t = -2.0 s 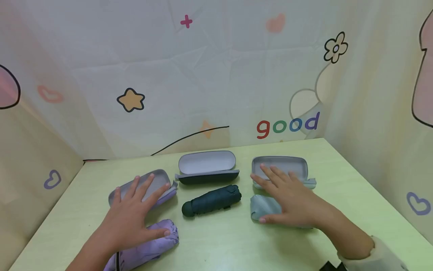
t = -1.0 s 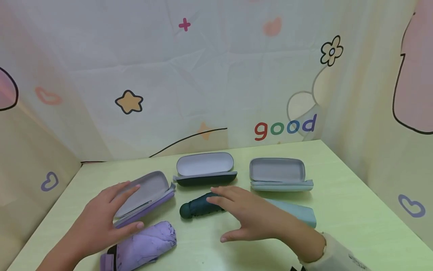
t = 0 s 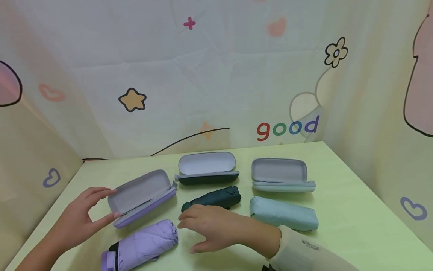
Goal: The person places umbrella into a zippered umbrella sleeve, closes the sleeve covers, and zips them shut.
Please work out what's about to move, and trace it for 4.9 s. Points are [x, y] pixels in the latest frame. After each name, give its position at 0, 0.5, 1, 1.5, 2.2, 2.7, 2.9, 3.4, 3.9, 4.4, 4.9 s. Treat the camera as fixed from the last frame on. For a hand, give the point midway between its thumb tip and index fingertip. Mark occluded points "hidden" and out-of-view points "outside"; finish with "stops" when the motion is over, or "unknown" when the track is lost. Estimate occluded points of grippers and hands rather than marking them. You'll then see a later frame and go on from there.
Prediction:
folded purple umbrella: [141, 246] [141, 246] [141, 246] [139, 247] [141, 248] [144, 248] [146, 248] [150, 246] [152, 237] [152, 229] [152, 221]
left hand: [128, 200] [121, 198] [123, 191] [126, 189] [125, 190] [124, 189] [123, 189] [120, 188] [119, 188] [122, 189] [125, 189]
right hand: [190, 232] [174, 236] [164, 238] [158, 239] [157, 237] [162, 238] [164, 237] [168, 233] [170, 225] [170, 216] [169, 209]

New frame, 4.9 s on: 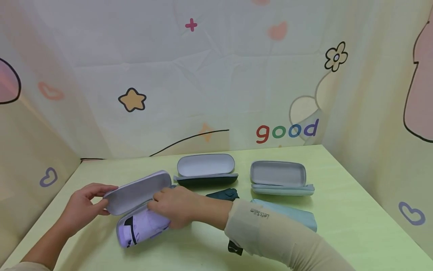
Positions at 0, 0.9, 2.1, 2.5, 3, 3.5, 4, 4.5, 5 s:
purple zippered umbrella case: [141, 205] [141, 206] [142, 206] [141, 207] [141, 207] [143, 209] [143, 212] [143, 217] [144, 218]
left hand: [123, 190] [122, 190] [123, 191] [123, 191] [125, 193] [127, 195] [129, 197] [133, 208] [135, 210]
right hand: [168, 211] [162, 205] [169, 201] [167, 203] [167, 204] [176, 190] [170, 185] [172, 200] [173, 201]

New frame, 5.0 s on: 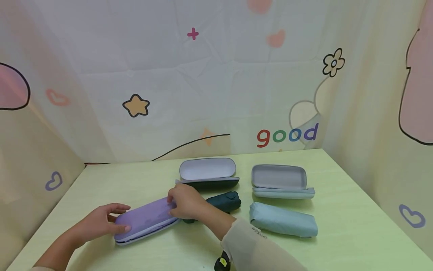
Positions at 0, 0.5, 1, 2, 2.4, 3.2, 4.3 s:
purple zippered umbrella case: [147, 221] [148, 220] [147, 221] [146, 203] [155, 206] [175, 197] [189, 181]
left hand: [138, 213] [142, 215] [140, 217] [142, 190] [150, 182] [166, 165] [185, 186]
right hand: [175, 203] [186, 192] [187, 193] [187, 190] [185, 192] [192, 198] [199, 189]

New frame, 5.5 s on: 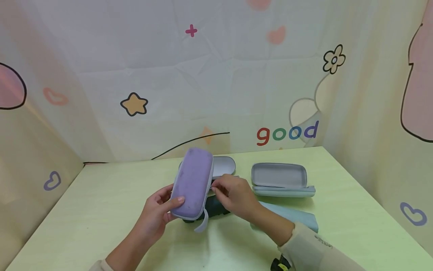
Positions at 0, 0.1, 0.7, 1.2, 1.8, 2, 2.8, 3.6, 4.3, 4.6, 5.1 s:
purple zippered umbrella case: [192, 184] [193, 185] [194, 188] [194, 190] [191, 192] [191, 193] [188, 199] [189, 209] [193, 196] [189, 191] [183, 189]
left hand: [187, 188] [187, 189] [187, 191] [185, 191] [177, 189] [177, 190] [174, 198] [176, 194] [168, 188] [167, 182] [165, 183]
right hand: [215, 186] [217, 183] [221, 178] [225, 177] [228, 177] [229, 177] [227, 178] [226, 184] [230, 181] [227, 184] [222, 187]

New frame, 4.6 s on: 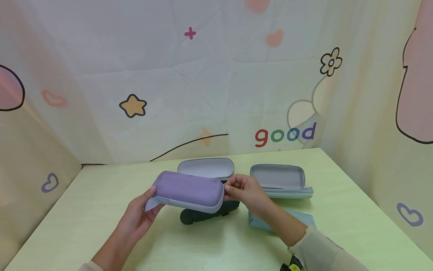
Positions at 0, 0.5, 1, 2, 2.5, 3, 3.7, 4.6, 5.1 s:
purple zippered umbrella case: [188, 192] [182, 191] [179, 190] [181, 190] [185, 193] [187, 197] [193, 201] [192, 202] [202, 219]
left hand: [165, 183] [164, 184] [164, 180] [175, 185] [178, 188] [181, 189] [187, 194] [187, 194] [197, 205]
right hand: [226, 185] [220, 188] [216, 195] [210, 206] [213, 201] [213, 194] [217, 189] [215, 188] [224, 178]

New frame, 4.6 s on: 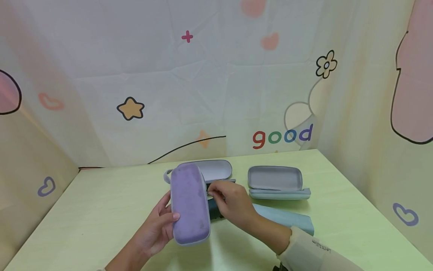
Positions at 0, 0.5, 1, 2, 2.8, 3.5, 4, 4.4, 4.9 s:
purple zippered umbrella case: [190, 204] [200, 221] [195, 202] [189, 198] [192, 211] [191, 229] [179, 220] [159, 216] [137, 213]
left hand: [185, 196] [195, 206] [185, 199] [169, 196] [171, 202] [172, 209] [161, 205] [142, 204] [123, 202]
right hand: [213, 189] [221, 179] [229, 175] [229, 182] [229, 186] [225, 203] [228, 198] [232, 198] [237, 200]

